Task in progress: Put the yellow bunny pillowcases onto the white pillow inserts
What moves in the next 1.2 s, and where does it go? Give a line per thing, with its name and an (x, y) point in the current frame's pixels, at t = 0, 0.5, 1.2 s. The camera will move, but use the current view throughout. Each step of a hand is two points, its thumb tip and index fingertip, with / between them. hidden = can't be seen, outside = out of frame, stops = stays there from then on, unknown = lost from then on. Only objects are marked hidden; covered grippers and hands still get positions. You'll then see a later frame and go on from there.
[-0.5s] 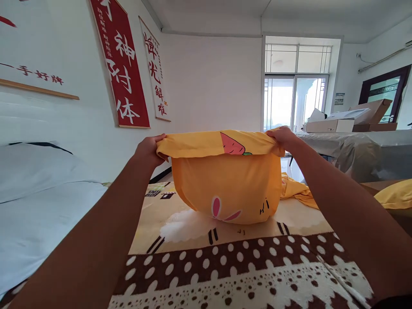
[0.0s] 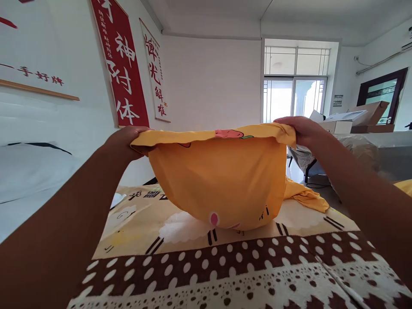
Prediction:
yellow bunny pillowcase with pillow: (218, 176) (220, 215) (203, 259)
left hand: (158, 136)/(156, 133) (144, 161)/(141, 163) (198, 174)/(194, 185)
right hand: (276, 122)/(276, 122) (285, 169)/(283, 164) (193, 201)/(210, 204)

